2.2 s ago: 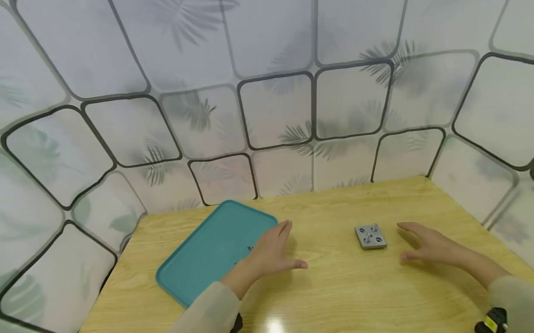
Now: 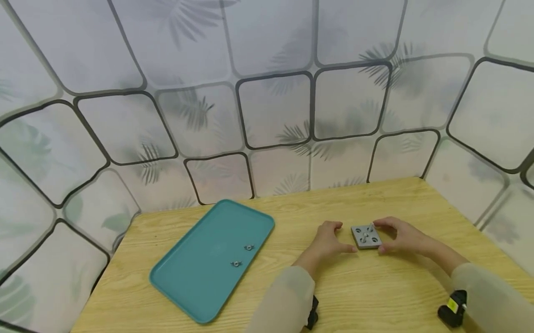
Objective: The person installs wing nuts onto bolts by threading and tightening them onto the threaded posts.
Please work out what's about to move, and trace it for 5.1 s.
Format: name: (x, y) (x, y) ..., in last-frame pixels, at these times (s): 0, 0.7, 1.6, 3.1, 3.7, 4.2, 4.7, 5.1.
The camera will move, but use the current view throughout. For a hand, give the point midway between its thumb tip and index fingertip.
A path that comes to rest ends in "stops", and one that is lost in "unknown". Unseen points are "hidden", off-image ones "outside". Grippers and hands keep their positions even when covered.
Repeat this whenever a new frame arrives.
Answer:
square metal block with threaded posts: (365, 237) (365, 237) (358, 239) (343, 248) (335, 255) (326, 261) (320, 264) (314, 267)
left hand: (350, 235) (356, 238) (351, 240) (335, 250) (327, 257) (318, 263) (312, 267) (306, 270)
right hand: (375, 235) (373, 237) (367, 238) (351, 247) (342, 255) (334, 260) (327, 263) (321, 266)

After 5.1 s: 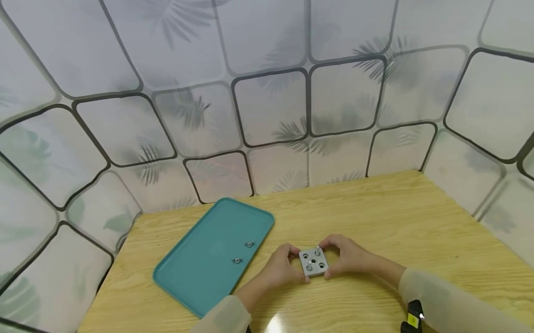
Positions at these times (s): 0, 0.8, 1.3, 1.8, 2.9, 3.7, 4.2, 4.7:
left hand: (305, 265) (301, 268) (301, 267) (298, 262) (269, 264) (230, 255) (230, 258) (237, 258)

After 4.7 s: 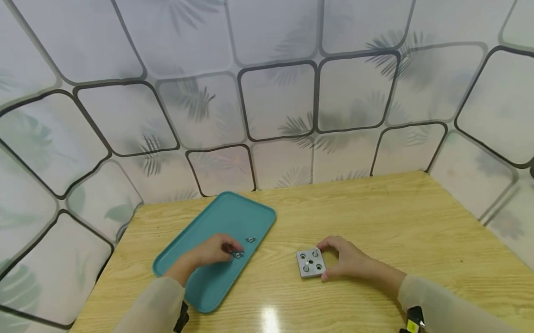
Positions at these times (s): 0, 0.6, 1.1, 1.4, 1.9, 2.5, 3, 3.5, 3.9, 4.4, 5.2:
silver wing nut: (238, 255) (238, 256) (238, 258) (237, 257) (238, 257) (238, 252) (245, 249) (256, 245) (271, 247) (284, 246) (302, 247)
left hand: (238, 254) (240, 256) (237, 257) (238, 257) (238, 257) (238, 252) (245, 248) (255, 245) (268, 246) (281, 246) (301, 245)

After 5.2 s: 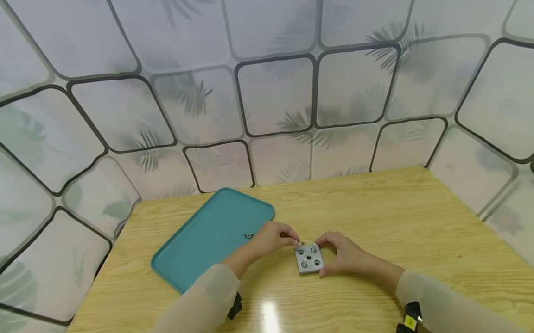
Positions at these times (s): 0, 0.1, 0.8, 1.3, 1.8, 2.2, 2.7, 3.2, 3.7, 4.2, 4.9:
silver wing nut: (300, 243) (306, 243) (314, 243) (315, 243) (315, 241) (314, 241) hidden hidden hidden hidden hidden
left hand: (299, 242) (303, 241) (313, 242) (314, 240) (315, 238) (316, 237) (317, 234) (316, 241) (312, 241) (297, 227) (297, 228)

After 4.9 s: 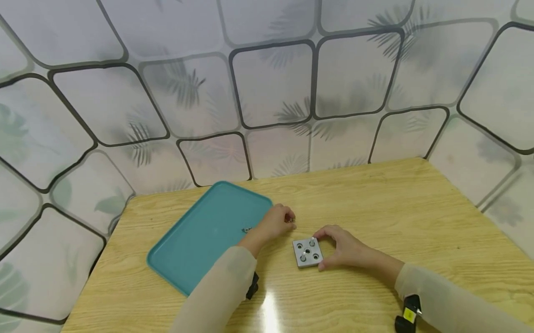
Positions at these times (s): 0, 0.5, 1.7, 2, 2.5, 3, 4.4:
silver wing nut: hidden hidden (302, 243) (305, 250) (305, 251) stops
left hand: (295, 223) (291, 225) (301, 242) (306, 247) (306, 253) stops

